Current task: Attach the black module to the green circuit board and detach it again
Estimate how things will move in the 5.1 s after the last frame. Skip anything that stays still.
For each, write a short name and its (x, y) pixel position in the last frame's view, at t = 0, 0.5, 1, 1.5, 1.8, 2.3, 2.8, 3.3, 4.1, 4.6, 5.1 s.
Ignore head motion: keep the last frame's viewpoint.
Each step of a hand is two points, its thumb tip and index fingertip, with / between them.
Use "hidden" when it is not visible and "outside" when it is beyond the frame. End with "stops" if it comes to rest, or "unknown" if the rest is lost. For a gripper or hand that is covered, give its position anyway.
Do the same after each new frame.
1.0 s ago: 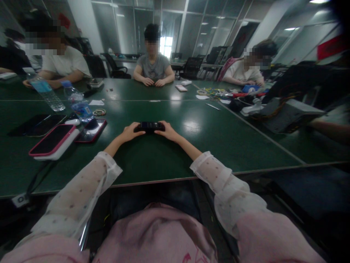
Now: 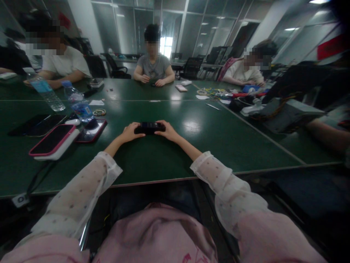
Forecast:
black module cover: (150, 127) (155, 124) (166, 115) (165, 118) (165, 119) (166, 120) (165, 120) (163, 113) (152, 124) (150, 128) (149, 125)
right hand: (155, 133)/(155, 123) (156, 130)/(157, 121) (165, 120)/(171, 114) (166, 123)/(171, 116) (166, 124)/(170, 117) (166, 125)/(171, 118) (166, 125)/(169, 116) (163, 119)/(168, 111) (155, 131)/(157, 120) (154, 135)/(154, 124) (154, 132)/(154, 121)

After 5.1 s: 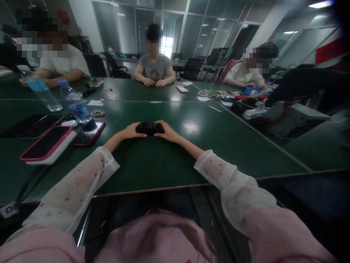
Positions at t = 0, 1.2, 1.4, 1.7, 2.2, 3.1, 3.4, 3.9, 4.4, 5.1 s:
black module cover: (150, 128) (148, 113) (148, 113) (148, 114) (149, 110) (159, 109) stops
left hand: (146, 136)/(145, 128) (146, 120)/(143, 114) stops
right hand: (155, 135)/(155, 124) (152, 118)/(151, 110) (152, 118)/(151, 110) (151, 119)/(151, 110) (151, 116)/(152, 107) (160, 113)/(165, 104) stops

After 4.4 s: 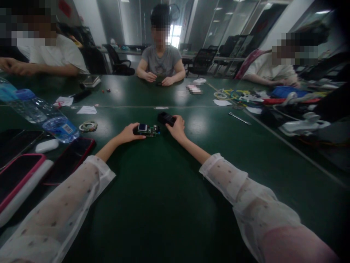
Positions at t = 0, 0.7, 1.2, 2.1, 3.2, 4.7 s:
black module cover: (167, 119) (167, 120) (167, 120) (151, 125) (147, 130) (147, 129)
right hand: (168, 125)/(172, 117) (168, 126)/(173, 117) (167, 126)/(172, 117) (154, 133)/(155, 119) (152, 138)/(152, 124) (152, 137)/(151, 124)

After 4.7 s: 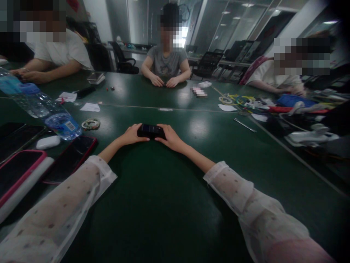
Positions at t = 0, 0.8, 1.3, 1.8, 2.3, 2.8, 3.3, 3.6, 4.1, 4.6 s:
black module cover: (151, 131) (151, 130) (156, 129) (179, 117) (175, 121) (175, 122) (171, 120) (164, 120) (158, 125) (155, 131)
left hand: (149, 140)/(145, 130) (149, 140)/(145, 129) (145, 125)/(146, 124) (147, 138)/(147, 126) stops
right hand: (156, 139)/(156, 126) (155, 139)/(156, 126) (158, 137)/(160, 125) (179, 122)/(186, 118) (175, 128)/(182, 120) (174, 128)/(181, 120) (172, 126)/(177, 118) (167, 125)/(170, 116) (161, 132)/(162, 121) (159, 137)/(159, 125)

